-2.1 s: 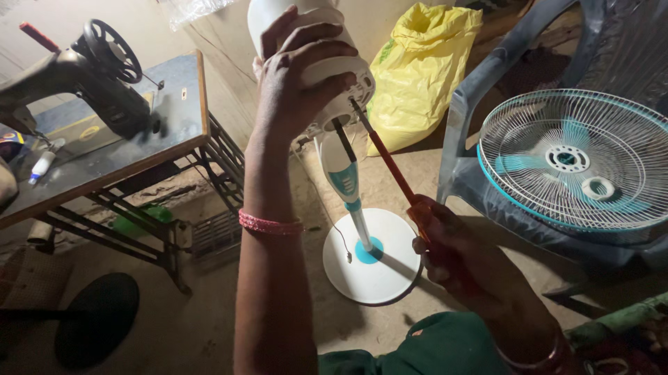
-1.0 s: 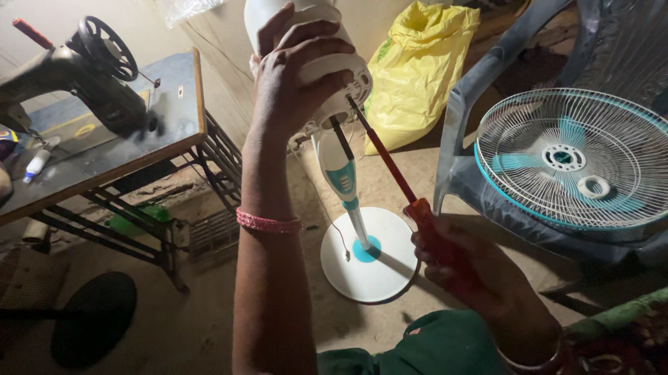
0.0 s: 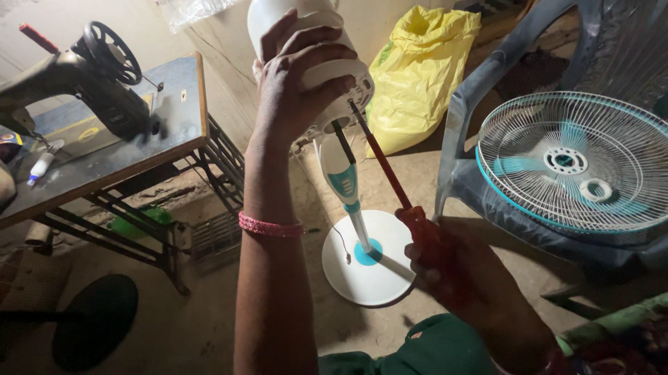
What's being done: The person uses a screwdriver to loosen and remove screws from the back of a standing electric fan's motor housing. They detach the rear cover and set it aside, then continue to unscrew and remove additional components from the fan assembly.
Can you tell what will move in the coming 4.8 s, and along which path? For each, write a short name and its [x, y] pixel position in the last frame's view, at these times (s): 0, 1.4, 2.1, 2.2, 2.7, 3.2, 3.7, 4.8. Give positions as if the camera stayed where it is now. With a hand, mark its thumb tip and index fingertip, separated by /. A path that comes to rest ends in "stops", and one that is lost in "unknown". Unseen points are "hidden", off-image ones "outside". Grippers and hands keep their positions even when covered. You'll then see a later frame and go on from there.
red-handled screwdriver: [408, 209] [412, 207] [402, 209] [402, 208] [404, 208] [394, 212] [400, 212] [416, 206]
right hand: [442, 225]/[409, 221] [438, 220]/[407, 212] [426, 230]/[405, 217] [429, 224]/[408, 218] [439, 243]/[399, 214] [419, 245]/[388, 221] [423, 238]/[394, 227] [443, 226]/[419, 218]

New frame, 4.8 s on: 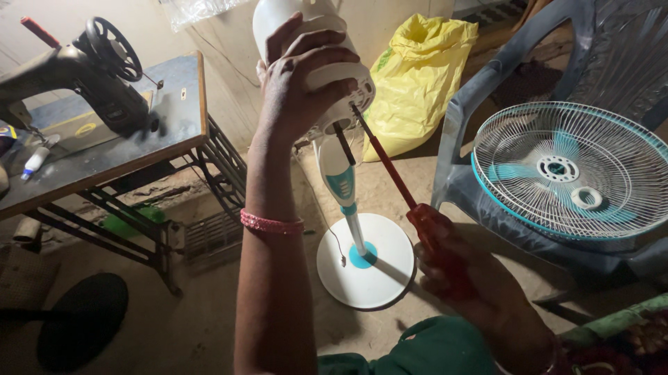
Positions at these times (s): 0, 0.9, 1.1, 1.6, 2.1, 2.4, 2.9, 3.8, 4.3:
right hand: [439, 227]/[416, 220] [435, 233]/[405, 226] [430, 237]/[408, 215] [430, 233]/[406, 220] [438, 225]/[398, 223] [438, 229]/[415, 210] [445, 225]/[420, 202] [443, 224]/[414, 221] [452, 216]/[420, 213]

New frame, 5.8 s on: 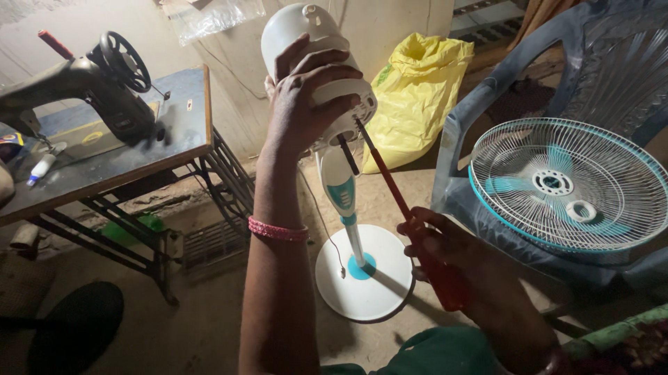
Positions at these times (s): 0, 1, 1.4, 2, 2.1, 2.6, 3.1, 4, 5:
red-handled screwdriver: [408, 218] [404, 212] [405, 209] [420, 199] [420, 201] [394, 212] [285, 104] [293, 109] [296, 111]
small metal screw: hidden [357, 117] [355, 121] [351, 112] [350, 110] [344, 100] hidden hidden hidden
left hand: [354, 106]/[352, 75] [300, 186]/[298, 178] [343, 149]/[356, 132] [352, 133]/[354, 115] [350, 133]/[353, 115] [382, 175]/[400, 158] [327, 77]/[320, 52] [338, 104]/[320, 80] [341, 104]/[326, 77]
right hand: [432, 241]/[416, 220] [428, 226]/[408, 227] [435, 223]/[409, 223] [453, 221]/[428, 218] [449, 219]/[425, 216] [446, 253]/[408, 212] [374, 140]/[372, 133] [364, 124]/[367, 124] [372, 136]/[360, 130]

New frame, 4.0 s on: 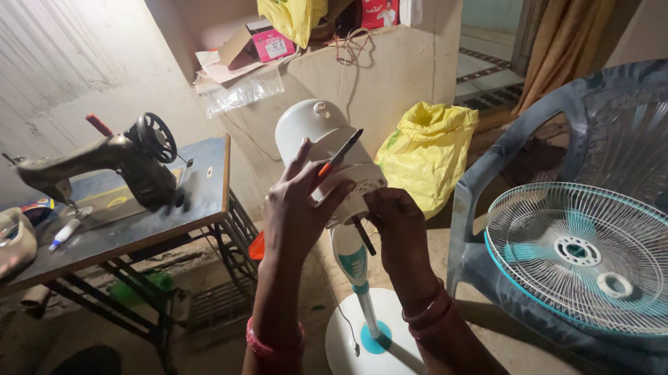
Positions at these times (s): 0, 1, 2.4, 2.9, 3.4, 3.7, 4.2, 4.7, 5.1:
right hand: [376, 198]/[379, 198] [384, 208]/[373, 201] [365, 219]/[361, 198] [363, 223]/[364, 197] [369, 220]/[364, 206] [363, 221]/[360, 206] [375, 193]/[370, 197] [363, 224]/[365, 204] [365, 226]/[360, 200]

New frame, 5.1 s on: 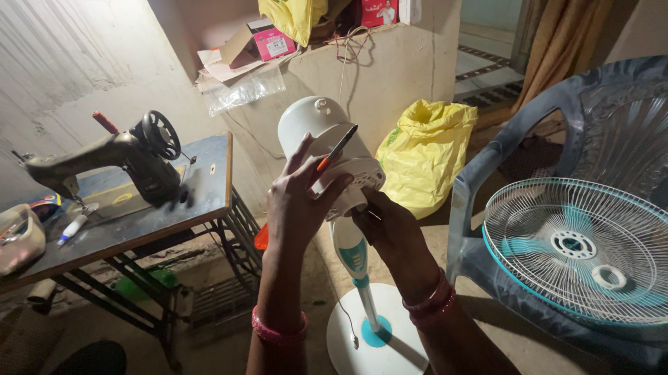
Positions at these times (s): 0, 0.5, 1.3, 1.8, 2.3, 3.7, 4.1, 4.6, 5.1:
right hand: [360, 219]/[355, 194] [361, 219]/[356, 202] [361, 213]/[355, 197] [360, 220]/[353, 200] [360, 219]/[355, 199] [375, 198]/[366, 196] [375, 190]/[365, 191] [361, 206]/[359, 200] [362, 210]/[359, 196]

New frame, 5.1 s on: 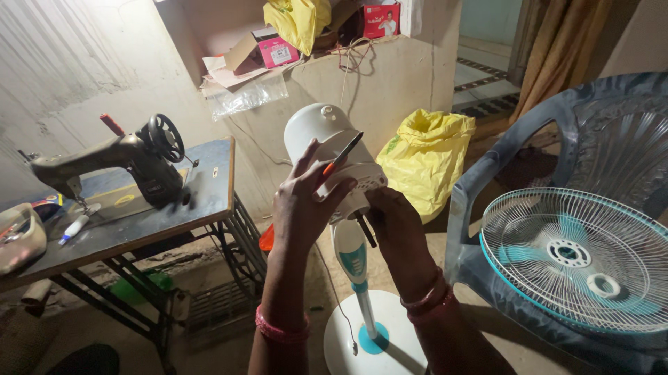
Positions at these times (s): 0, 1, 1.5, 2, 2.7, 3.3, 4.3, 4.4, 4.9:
small metal screw: hidden [381, 195] [378, 207] hidden hidden [384, 204] [387, 216] [388, 215] hidden
right hand: [368, 213]/[365, 199] [377, 201]/[384, 195] [375, 201]/[376, 196] [372, 213]/[370, 195] [372, 212]/[372, 200] [384, 195]/[387, 197] [375, 208]/[377, 200] [377, 225]/[375, 209] [395, 224]/[398, 211]

